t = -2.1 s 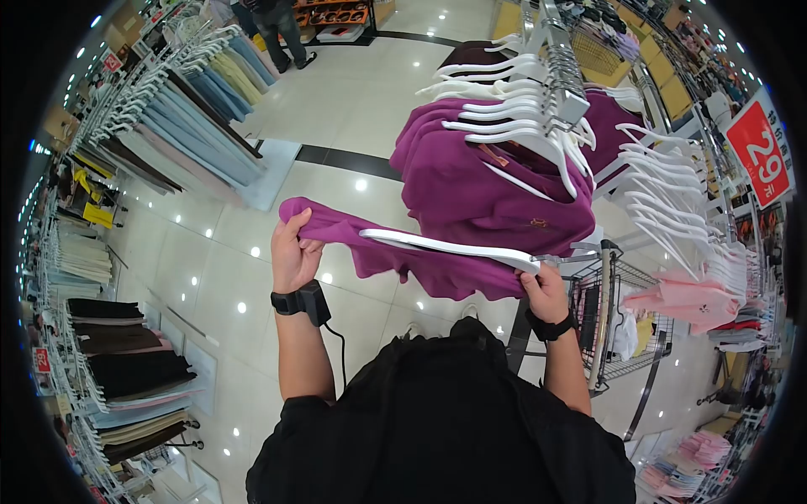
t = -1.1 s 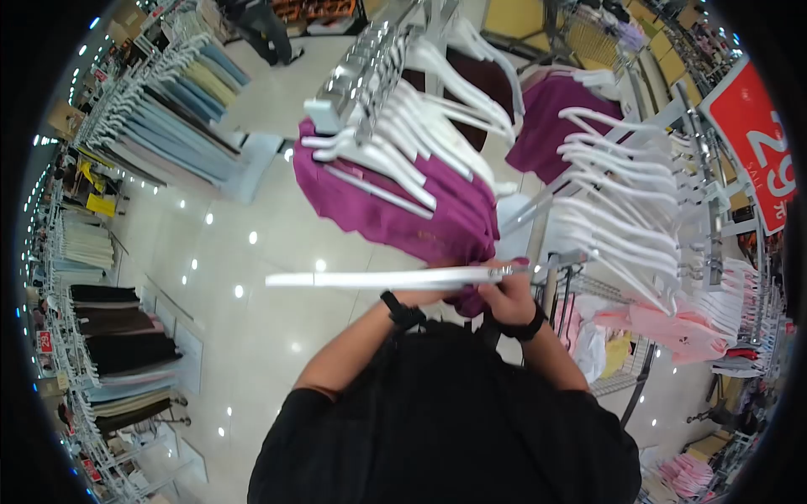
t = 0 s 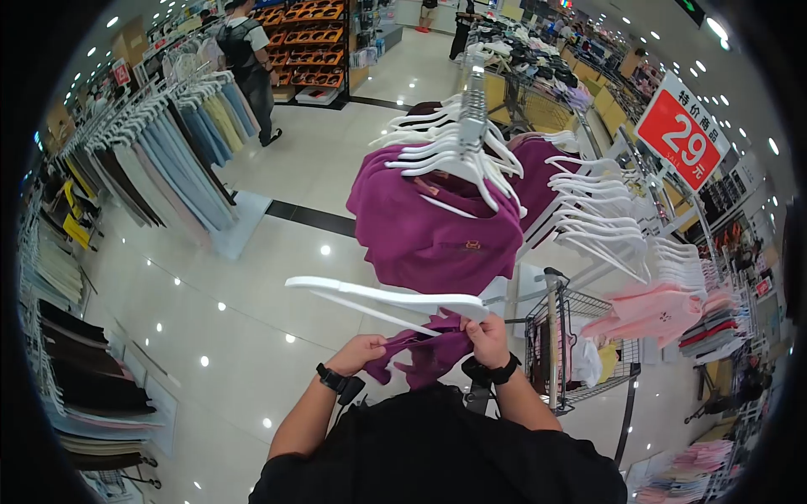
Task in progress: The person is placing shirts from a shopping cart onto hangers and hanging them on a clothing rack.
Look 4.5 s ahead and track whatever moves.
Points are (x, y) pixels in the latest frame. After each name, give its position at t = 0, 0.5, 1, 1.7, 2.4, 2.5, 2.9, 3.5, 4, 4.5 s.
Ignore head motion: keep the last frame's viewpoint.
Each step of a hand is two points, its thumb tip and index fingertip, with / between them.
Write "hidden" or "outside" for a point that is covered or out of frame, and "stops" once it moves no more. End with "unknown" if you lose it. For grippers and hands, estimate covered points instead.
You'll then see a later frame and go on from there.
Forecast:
purple shirt: (426, 353) (381, 389) (412, 362) (484, 296) (477, 308) (479, 311) (484, 306) (437, 281) (437, 273) (423, 248)
white hanger: (397, 302) (319, 365) (396, 333) (464, 230) (461, 254) (463, 255) (460, 263) (454, 266) (444, 209) (441, 176)
left hand: (386, 347)/(388, 349) (375, 379)/(382, 366) (363, 321)/(361, 311) (475, 291)/(479, 276) (479, 281)/(481, 268) (469, 288)/(473, 276) (466, 279)/(469, 282) (380, 233)/(386, 235) (328, 272)/(332, 269) (285, 316)/(291, 315)
right hand: (466, 322)/(462, 330) (384, 375)/(377, 367) (456, 331)/(458, 330) (528, 237)/(514, 245) (525, 244)/(514, 257) (528, 242)/(518, 259) (525, 252)/(515, 261) (505, 274)/(511, 280) (474, 225)/(477, 220) (474, 199)/(477, 193)

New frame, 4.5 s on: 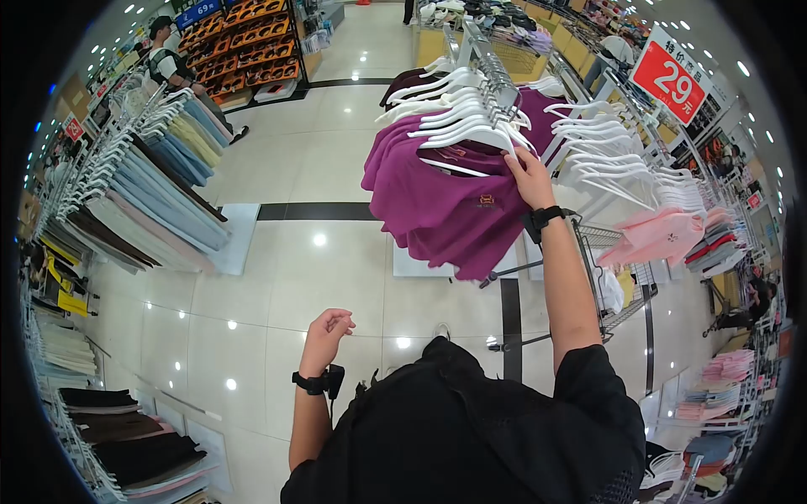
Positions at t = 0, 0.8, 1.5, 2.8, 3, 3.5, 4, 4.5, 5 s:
white hanger: hidden hidden (495, 100) (572, 297) (574, 353) (608, 330) (600, 290) (591, 302) (593, 310)
right hand: (508, 159)/(507, 153) (510, 152)/(508, 147) (514, 123)/(514, 111) (611, 314)/(613, 321) (602, 342)/(609, 347) (631, 344)/(631, 341) (606, 291)/(604, 288) (580, 295)/(575, 295) (582, 290)/(579, 288)

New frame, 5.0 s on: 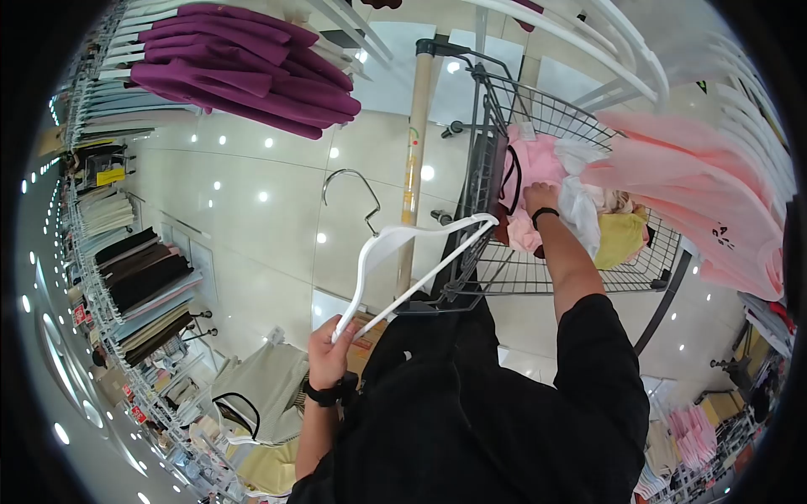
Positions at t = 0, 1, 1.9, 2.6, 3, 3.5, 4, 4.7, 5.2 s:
white hanger: (397, 255) (314, 366) (152, 410) (214, 387) (215, 356) (188, 335) (142, 325) (149, 295) (136, 215)
pink shirt with colorful lettering: (527, 220) (402, 386) (192, 364) (247, 369) (288, 375) (238, 354) (160, 330) (168, 315) (154, 230)
left hand: (351, 324)/(356, 329) (273, 377)/(275, 375) (154, 423)/(179, 416) (176, 348)/(192, 361) (182, 317)/(196, 332) (165, 301)/(177, 314) (143, 330)/(155, 335) (152, 293)/(163, 297) (144, 208)/(152, 209)
right hand: (530, 200)/(529, 194) (442, 428)/(467, 405) (314, 393)/(311, 389) (322, 413)/(308, 399) (310, 402)/(298, 382) (248, 386)/(241, 367) (178, 357)/(171, 345) (163, 313)/(164, 303) (149, 228)/(156, 217)

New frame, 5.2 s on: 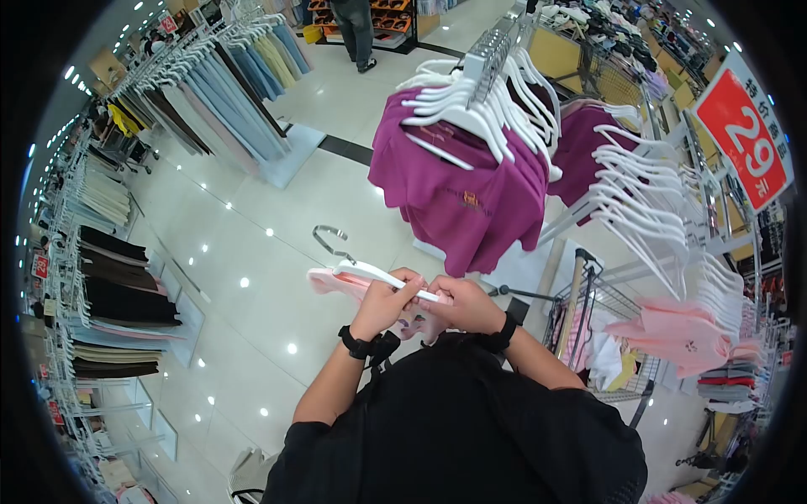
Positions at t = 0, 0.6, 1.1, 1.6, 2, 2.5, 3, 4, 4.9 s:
white hanger: (378, 276) (428, 190) (435, 159) (447, 145) (471, 124) (461, 129) stops
pink shirt with colorful lettering: (397, 305) (421, 218) (433, 203) (431, 192) (440, 179) (446, 199) stops
white shirt with dark print: (603, 353) (603, 353) (603, 353) (603, 353) (603, 353) (603, 353) (603, 353) (598, 355) (634, 312)
left hand: (419, 280)/(423, 286) (355, 186)/(346, 178) (382, 162)/(380, 153) (392, 145)/(392, 136) (415, 122)/(416, 118) (356, 210)/(353, 207) (459, 258)/(458, 251) (529, 294)/(519, 288) (588, 301)/(586, 300)
right hand: (425, 305)/(431, 298) (478, 220)/(486, 219) (487, 200)/(493, 201) (472, 168)/(478, 163) (486, 139)/(491, 133) (490, 290)/(496, 296) (536, 301)/(538, 300) (598, 356)/(593, 357) (619, 339)/(625, 322)

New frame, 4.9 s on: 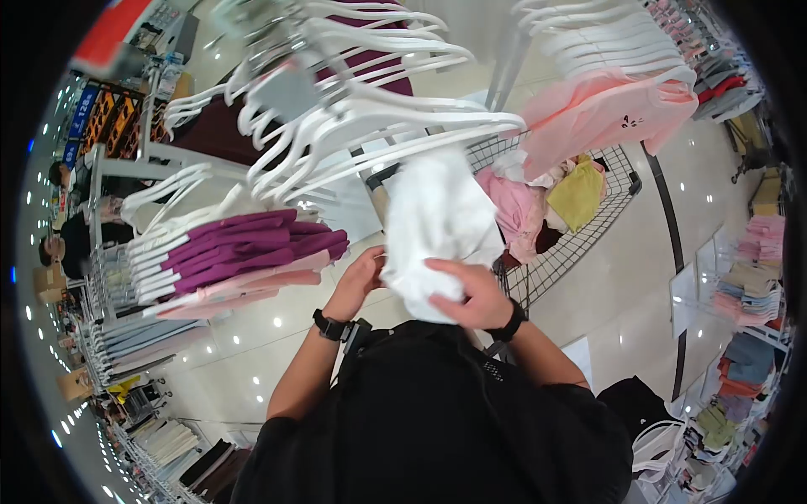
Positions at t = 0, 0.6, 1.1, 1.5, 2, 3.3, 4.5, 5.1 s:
white shirt with dark print: (435, 233) (283, 389) (264, 452) (302, 468) (285, 451) (187, 311) (181, 292) (208, 336)
white hanger: hidden hidden hidden hidden hidden (186, 157) (187, 145) (287, 195)
left hand: (382, 265)/(393, 252) (257, 388)/(264, 371) (302, 453)/(301, 443) (285, 457)/(289, 454) (252, 435)/(248, 431) (175, 364)/(173, 366) (182, 341)/(180, 336) (194, 337)/(193, 331)
right hand: (436, 297)/(426, 266) (316, 380)/(323, 375) (292, 460)/(260, 457) (302, 460)/(302, 457) (288, 447)/(294, 447) (152, 223)/(141, 211) (138, 220)/(131, 208) (203, 297)/(203, 282)

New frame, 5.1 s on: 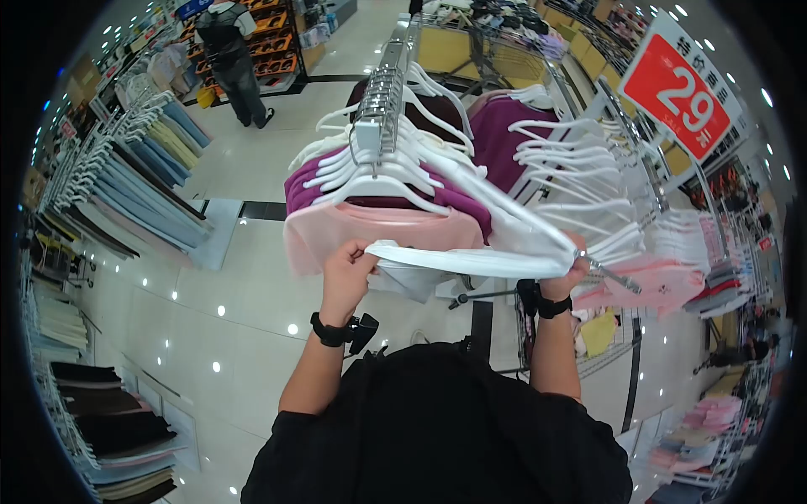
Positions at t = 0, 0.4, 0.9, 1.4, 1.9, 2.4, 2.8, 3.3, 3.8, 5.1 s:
white shirt with dark print: (448, 267) (422, 354) (412, 408) (513, 416) (534, 412) (486, 412) (443, 368) (427, 326) (403, 317) (381, 242)
white hanger: (517, 220) (438, 347) (428, 407) (535, 401) (540, 406) (507, 400) (452, 334) (419, 281) (412, 280) (390, 187)
left hand: (376, 256)/(377, 250) (335, 300)/(352, 295) (378, 384)/(374, 383) (488, 416)/(480, 414) (500, 414)/(481, 427) (450, 401)/(432, 418) (384, 332)/(368, 353) (352, 279)/(341, 299) (348, 266)/(339, 284) (297, 201)/(293, 195)
right hand: (554, 238)/(555, 229) (503, 376)/(496, 361) (462, 421)/(466, 417) (587, 414)/(595, 409) (607, 404)/(600, 397) (562, 400)/(567, 391) (519, 373)/(520, 369) (513, 324)/(508, 319) (477, 312)/(481, 310) (473, 223)/(477, 222)

